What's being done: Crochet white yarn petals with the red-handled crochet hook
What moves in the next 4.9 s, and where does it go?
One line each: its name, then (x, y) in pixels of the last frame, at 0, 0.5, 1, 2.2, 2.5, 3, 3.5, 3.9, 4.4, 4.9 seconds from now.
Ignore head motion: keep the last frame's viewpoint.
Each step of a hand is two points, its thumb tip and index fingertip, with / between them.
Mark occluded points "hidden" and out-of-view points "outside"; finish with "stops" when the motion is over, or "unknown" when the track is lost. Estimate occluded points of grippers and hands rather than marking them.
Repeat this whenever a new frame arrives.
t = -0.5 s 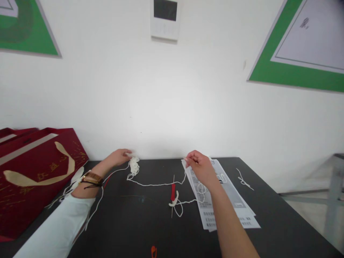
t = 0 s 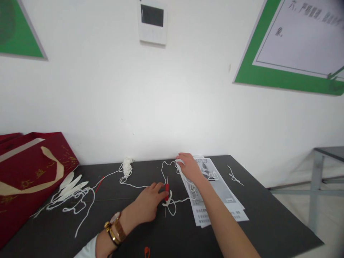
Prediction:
red-handled crochet hook: (167, 192) hidden hidden (161, 185) (159, 185) (160, 178) (171, 182) (173, 183) (175, 192) (163, 207)
white crocheted petal: (168, 200) (170, 197) (154, 175) (154, 180) (155, 190) (150, 187) (162, 185) (161, 181) (159, 183) (162, 186)
left hand: (154, 207)/(170, 196) (164, 200)/(170, 199) (157, 182)/(158, 181) (154, 186)/(157, 172) (158, 181)/(159, 183) (153, 175)/(154, 180) (164, 184)/(165, 181) (161, 185)/(161, 194) (155, 176)/(152, 192) (158, 182)/(160, 185)
right hand: (181, 162)/(176, 157) (188, 183)/(189, 177) (170, 164)/(168, 163) (159, 189)/(155, 200) (160, 190)/(159, 192) (169, 179)/(166, 176) (169, 177)/(163, 176) (163, 184)/(163, 179) (166, 187)/(161, 184) (162, 198)/(155, 189)

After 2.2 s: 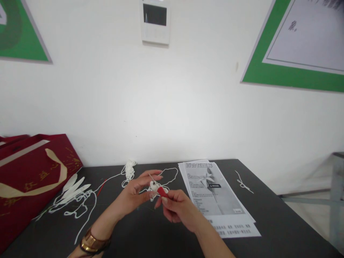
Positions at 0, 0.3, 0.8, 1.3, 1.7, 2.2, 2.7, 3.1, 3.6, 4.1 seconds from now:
red-handled crochet hook: (163, 193) (162, 192) (163, 184) (175, 189) (177, 191) (178, 202) (165, 220) (177, 198) (175, 193) (173, 193)
white crocheted petal: (155, 187) (157, 198) (152, 193) (164, 192) (163, 187) (161, 190) (164, 193) (168, 187) (166, 184) (162, 185)
left hand: (156, 193)/(160, 178) (160, 187)/(161, 190) (155, 180)/(155, 186) (166, 191)/(168, 187) (163, 192)/(163, 202) (157, 182)/(154, 199) (160, 188)/(162, 192) (162, 190)/(162, 189) (161, 190)/(163, 180) (162, 188)/(160, 193)
right hand: (161, 197)/(157, 208) (162, 198)/(161, 200) (171, 186)/(168, 182) (172, 184)/(165, 182) (165, 192)/(165, 185) (168, 195)/(163, 191) (164, 207)/(156, 198) (175, 191)/(174, 187) (172, 186)/(173, 188) (166, 193)/(168, 190)

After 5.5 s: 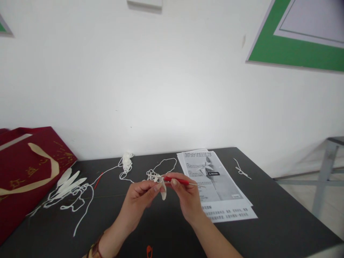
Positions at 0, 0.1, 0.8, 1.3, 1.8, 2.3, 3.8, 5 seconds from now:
red-handled crochet hook: (176, 181) (177, 181) (179, 180) (178, 174) (177, 181) (174, 186) (175, 185) (177, 182)
white crocheted petal: (163, 189) (163, 189) (164, 181) (165, 175) (167, 191) (162, 196) (167, 196) (169, 192)
left hand: (159, 184)/(163, 191) (157, 185)/(161, 190) (166, 196)/(167, 206) (172, 221)/(176, 221) (167, 190)/(172, 188) (172, 199)/(170, 200) (156, 175)/(163, 171) (154, 189)/(163, 168)
right hand: (172, 180)/(168, 176) (172, 180)/(168, 176) (174, 179)/(170, 174) (178, 171)/(173, 171) (177, 176)/(172, 179) (176, 180)/(171, 186) (170, 182)/(168, 188) (174, 179)/(172, 184)

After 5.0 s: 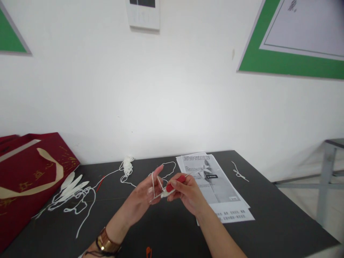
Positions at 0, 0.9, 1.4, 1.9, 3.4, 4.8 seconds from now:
red-handled crochet hook: (175, 183) (180, 180) (180, 185) (182, 184) (180, 178) (175, 179)
white crocheted petal: (167, 193) (173, 189) (172, 195) (175, 195) (169, 182) (163, 189)
left hand: (153, 189)/(162, 171) (138, 172)/(147, 172) (153, 170)/(164, 168) (129, 166)/(143, 154) (172, 182)/(158, 157) (160, 182)/(146, 163)
right hand: (172, 181)/(170, 185) (178, 175)/(176, 180) (179, 180)/(176, 184) (181, 179)/(178, 183) (178, 175)/(176, 176) (172, 176)/(171, 176)

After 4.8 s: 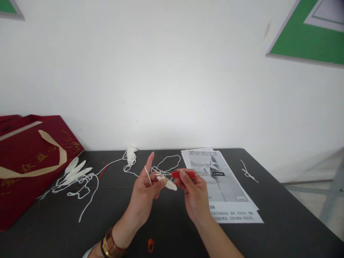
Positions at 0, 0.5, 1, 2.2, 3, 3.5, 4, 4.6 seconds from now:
red-handled crochet hook: (183, 175) (183, 176) (172, 186) (193, 178) (186, 176) (183, 176) (188, 176) (193, 178)
white crocheted petal: (169, 184) (169, 186) (162, 179) (172, 200) (173, 188) (173, 189) (171, 197) (169, 200)
left hand: (167, 177)/(152, 154) (166, 178)/(151, 152) (162, 177)/(161, 162) (170, 188)/(162, 163) (178, 182)/(166, 157) (171, 179)/(170, 167) (169, 182)/(170, 173) (168, 183)/(168, 174)
right hand: (180, 171)/(178, 171) (179, 174)/(177, 173) (173, 192)/(167, 186) (195, 171)/(192, 178) (180, 173)/(181, 176) (179, 172)/(179, 177) (185, 171)/(186, 176) (188, 176)/(189, 180)

